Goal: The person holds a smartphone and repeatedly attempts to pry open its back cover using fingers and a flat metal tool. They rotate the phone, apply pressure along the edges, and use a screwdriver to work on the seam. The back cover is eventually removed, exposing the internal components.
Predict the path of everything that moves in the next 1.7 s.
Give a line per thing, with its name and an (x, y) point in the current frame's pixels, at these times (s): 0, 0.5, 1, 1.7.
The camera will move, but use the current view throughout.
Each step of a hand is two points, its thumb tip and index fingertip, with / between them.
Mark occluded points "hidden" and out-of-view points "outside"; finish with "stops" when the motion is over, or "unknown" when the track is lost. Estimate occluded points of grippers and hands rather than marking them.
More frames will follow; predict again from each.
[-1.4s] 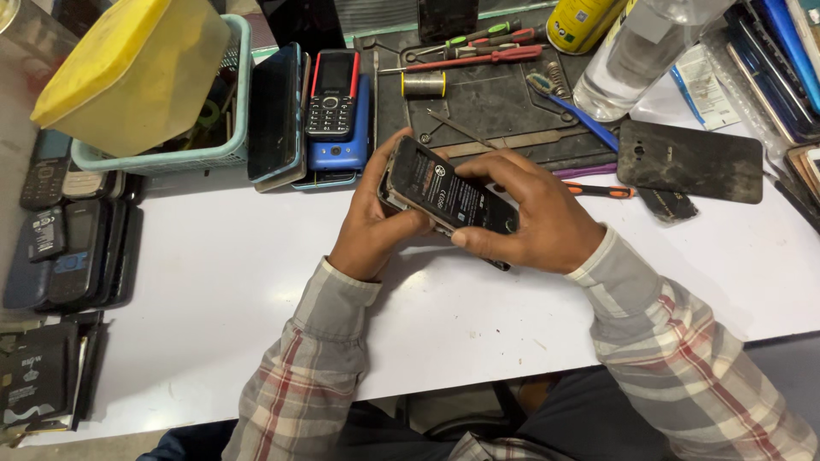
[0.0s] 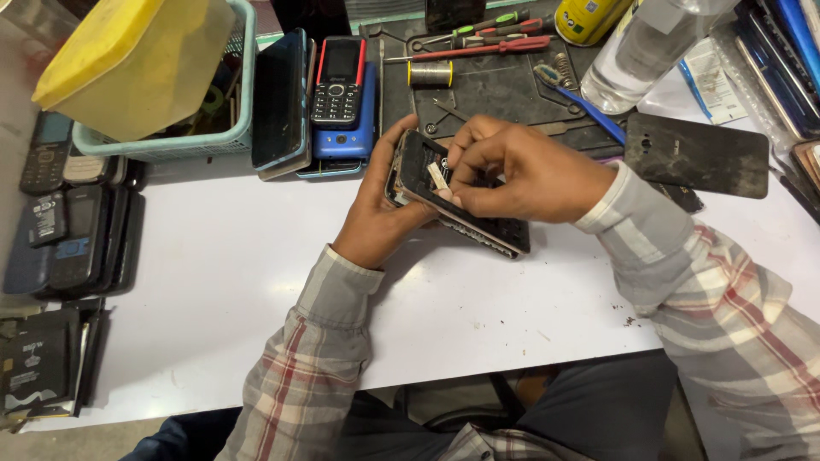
left hand: (451, 205)/(416, 117) (455, 212)/(434, 121) stops
right hand: (459, 206)/(465, 201) (475, 153)/(480, 155) (460, 208)/(465, 194) (462, 199)/(482, 194)

